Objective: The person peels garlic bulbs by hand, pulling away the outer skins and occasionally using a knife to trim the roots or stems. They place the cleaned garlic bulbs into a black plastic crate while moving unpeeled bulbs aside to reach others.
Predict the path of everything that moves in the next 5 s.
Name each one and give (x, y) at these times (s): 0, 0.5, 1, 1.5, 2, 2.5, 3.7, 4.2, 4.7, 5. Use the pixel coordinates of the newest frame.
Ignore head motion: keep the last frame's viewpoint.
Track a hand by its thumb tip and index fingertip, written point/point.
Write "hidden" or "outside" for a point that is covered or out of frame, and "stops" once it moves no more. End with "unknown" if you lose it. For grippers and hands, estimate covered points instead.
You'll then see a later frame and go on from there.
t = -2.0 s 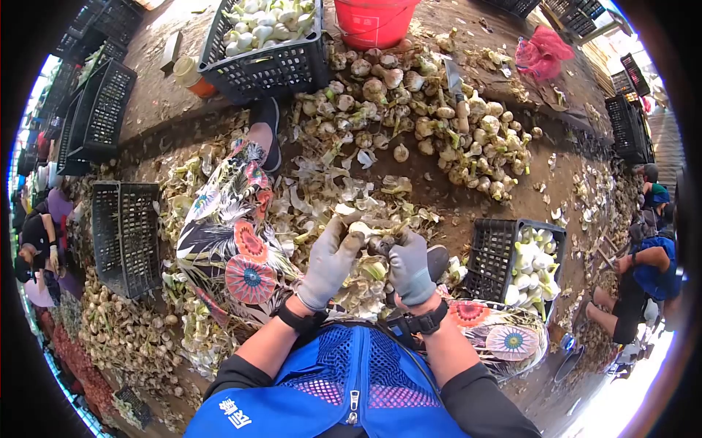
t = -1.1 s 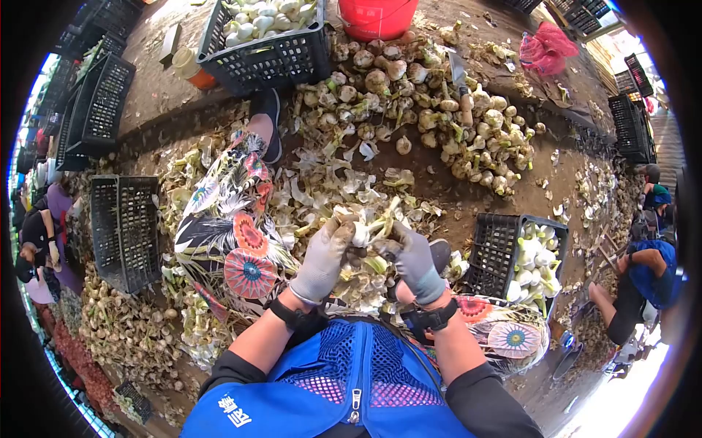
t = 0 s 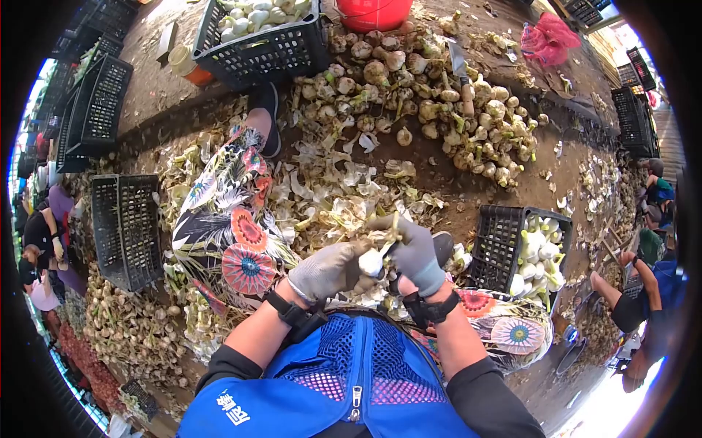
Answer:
small garlic bulb with thin stem: (371, 262) (389, 230) (394, 244) (402, 233) (366, 233) (360, 230) outside hidden hidden hidden
round garlic bulb with short stem: (404, 137) (404, 137) (404, 137) (404, 137) (404, 137) (404, 137) (404, 137) (378, 154) (373, 202) (369, 212)
left hand: (365, 239)/(380, 257) (355, 231)/(358, 230) (380, 251)/(382, 242) (378, 244)/(370, 239) (374, 243)/(366, 211) (372, 242)/(366, 215) (237, 32)/(271, 35) (372, 174)/(358, 152) (379, 219)/(369, 190) (374, 232)/(368, 201)
right hand: (392, 243)/(379, 223) (404, 226)/(404, 227) (407, 223)/(398, 228) (422, 223)/(409, 221) (435, 216)/(437, 205) (389, 237)/(384, 220) (411, 177)/(415, 158) (402, 145)/(391, 140) (390, 202)/(385, 195) (391, 214)/(383, 204)

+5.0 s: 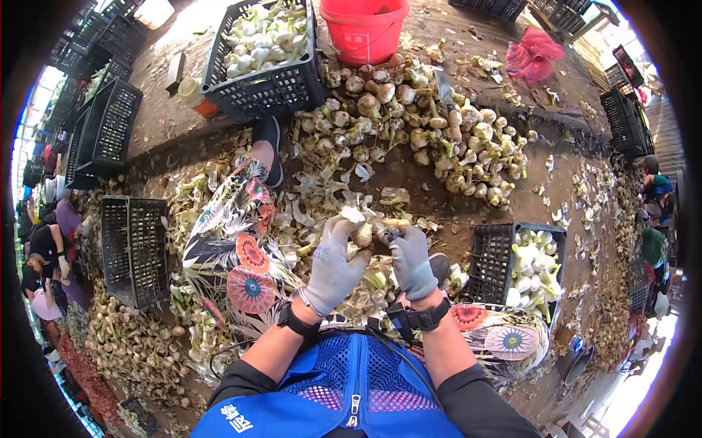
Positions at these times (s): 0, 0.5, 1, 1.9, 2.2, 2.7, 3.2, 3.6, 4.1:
round garlic bulb with short stem: (361, 234) (357, 240) (356, 245) (361, 248) (372, 262) (373, 245) (381, 251) (374, 249) (371, 251)
left hand: (365, 251)/(358, 224) (365, 248)/(358, 227) (341, 230)/(359, 239) (367, 251)/(367, 233) (356, 241)/(356, 227) (368, 246)/(366, 232) (367, 257)/(368, 246) (365, 254)/(366, 240) (359, 256)/(354, 256)
right hand: (381, 235)/(374, 227) (379, 249)/(365, 233) (369, 257)/(363, 236) (395, 252)/(392, 238) (401, 253)/(386, 244) (387, 259)/(385, 247) (393, 264)/(392, 246) (385, 267)/(381, 251) (384, 266)/(381, 250)

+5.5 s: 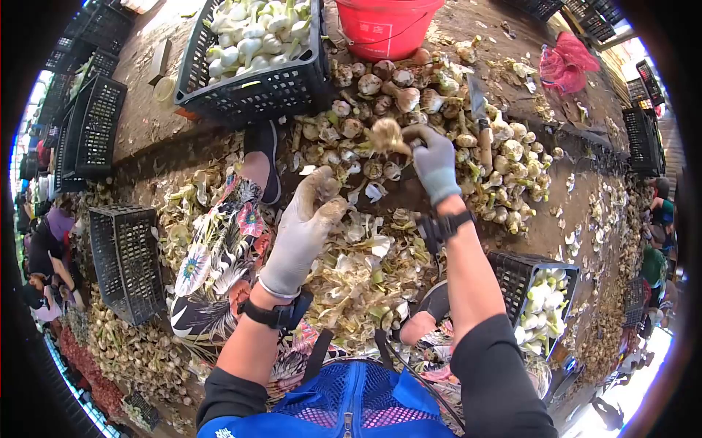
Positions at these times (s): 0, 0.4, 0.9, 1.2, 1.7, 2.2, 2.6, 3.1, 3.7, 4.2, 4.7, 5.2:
large garlic bulb with green stem: (386, 135) (370, 265) (363, 308) (359, 303) (364, 324) (357, 351) (373, 339) (417, 303) (410, 308) (421, 309) (431, 306) (401, 324)
left hand: (337, 199)/(329, 175) (385, 292)/(370, 237) (376, 325)/(353, 288) (382, 341)/(354, 291) (355, 335)/(375, 307) (352, 320)/(380, 344) (360, 317)/(392, 313) (371, 348)/(357, 323) (416, 337)/(411, 299) (380, 317)/(382, 296) (374, 316)/(374, 310) (404, 331)/(403, 302)
right hand: (417, 145)/(404, 134) (418, 264)/(406, 247) (417, 286)/(408, 277) (409, 306)/(398, 287) (402, 321)/(395, 305) (394, 337)/(383, 328) (402, 350)/(408, 306) (445, 301)/(442, 291) (436, 311)/(431, 301) (439, 313)/(444, 304) (453, 311)/(453, 303) (434, 318)/(427, 306)

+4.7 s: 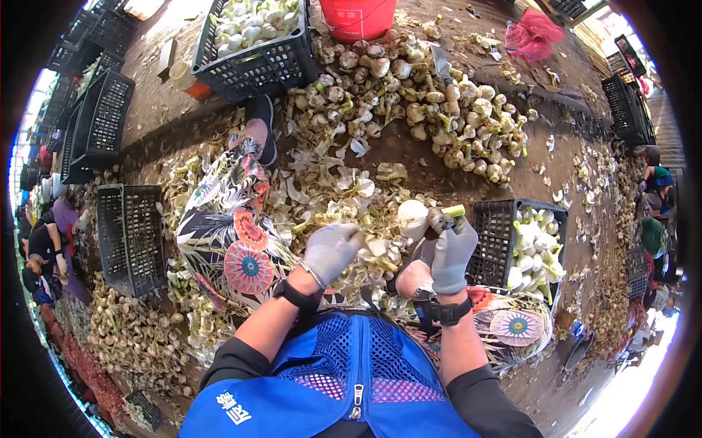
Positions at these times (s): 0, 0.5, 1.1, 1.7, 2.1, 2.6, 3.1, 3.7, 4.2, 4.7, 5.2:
large garlic bulb with green stem: (412, 217) (383, 224) (366, 217) (357, 207) (354, 206) (354, 207) (410, 211) hidden hidden hidden hidden
left hand: (361, 234)/(361, 232) (385, 221)/(383, 205) (375, 215)/(364, 204) (356, 199)/(351, 191) (349, 196)/(341, 190) (339, 197)/(341, 190) (370, 204)/(378, 194) (384, 208)/(382, 197) (363, 193)/(367, 197) stops
right hand: (434, 220)/(433, 212) (414, 218)/(406, 208) (386, 236)/(377, 232) (390, 236)/(384, 226) (397, 233)/(389, 225) (398, 226)/(397, 213) (415, 218)/(424, 189) (421, 208)/(415, 193) (436, 103)/(432, 93) (434, 134)/(433, 125) (414, 127)/(416, 120)

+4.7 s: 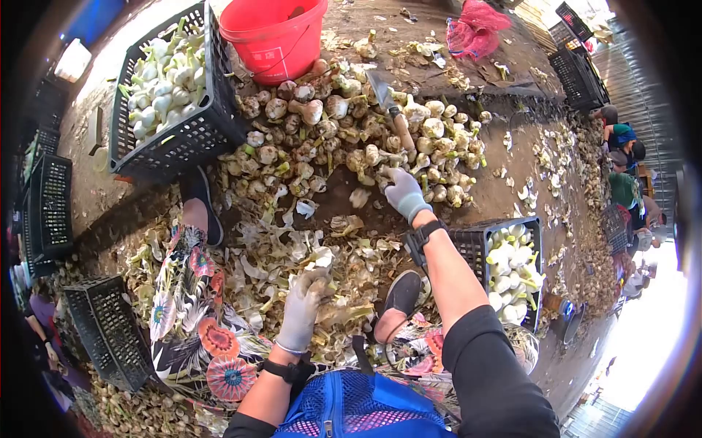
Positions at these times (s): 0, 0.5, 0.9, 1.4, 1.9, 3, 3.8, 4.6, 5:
garlic bulb with thick green stem: hidden (370, 157) (333, 284) (338, 321) (337, 347) (362, 329) (371, 319) (358, 339) (357, 369)
left hand: (320, 284)/(324, 275) (323, 281)/(326, 272) (345, 297)/(317, 259) (352, 338)/(334, 298) (323, 330)/(351, 332) (356, 341)/(350, 313) (355, 351)/(344, 329) (341, 342)/(350, 317) (349, 348)/(368, 348)
right hand: (385, 179)/(382, 167) (362, 174)/(363, 164) (366, 256)/(351, 249) (373, 313)/(367, 299) (370, 332)/(357, 321) (371, 341)/(374, 326) (397, 314)/(392, 297) (376, 336)/(365, 323) (368, 342)/(361, 333)

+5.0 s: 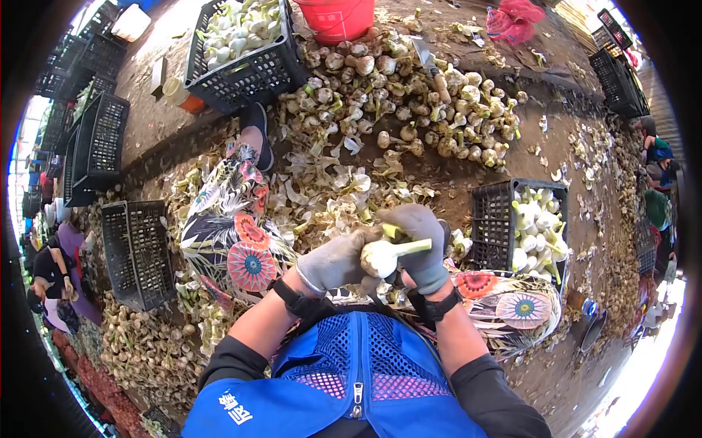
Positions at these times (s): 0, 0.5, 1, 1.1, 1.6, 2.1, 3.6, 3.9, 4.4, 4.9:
garlic bulb with thick green stem: (378, 258) (412, 224) (417, 239) (418, 237) (410, 230) (414, 225) hidden hidden hidden hidden
brownish garlic bulb with stem: (384, 139) (384, 139) (384, 139) (384, 139) (384, 139) (384, 139) (344, 186) (361, 204) (361, 210) (349, 214)
left hand: (374, 229)/(392, 243) (356, 230)/(368, 226) (397, 243)/(397, 230) (399, 262)/(398, 255) (395, 239)/(396, 228) (411, 236)/(410, 246) (349, 189)/(344, 177) (369, 211)/(355, 178) (365, 218)/(364, 195) (352, 218)/(354, 199)
right hand: (393, 230)/(388, 211) (429, 210)/(419, 208) (432, 212)/(416, 209) (435, 211)/(420, 209) (431, 215)/(417, 214) (433, 219)/(428, 214) (369, 196)/(366, 158) (385, 205)/(380, 189) (394, 217)/(388, 202) (412, 219)/(402, 204)

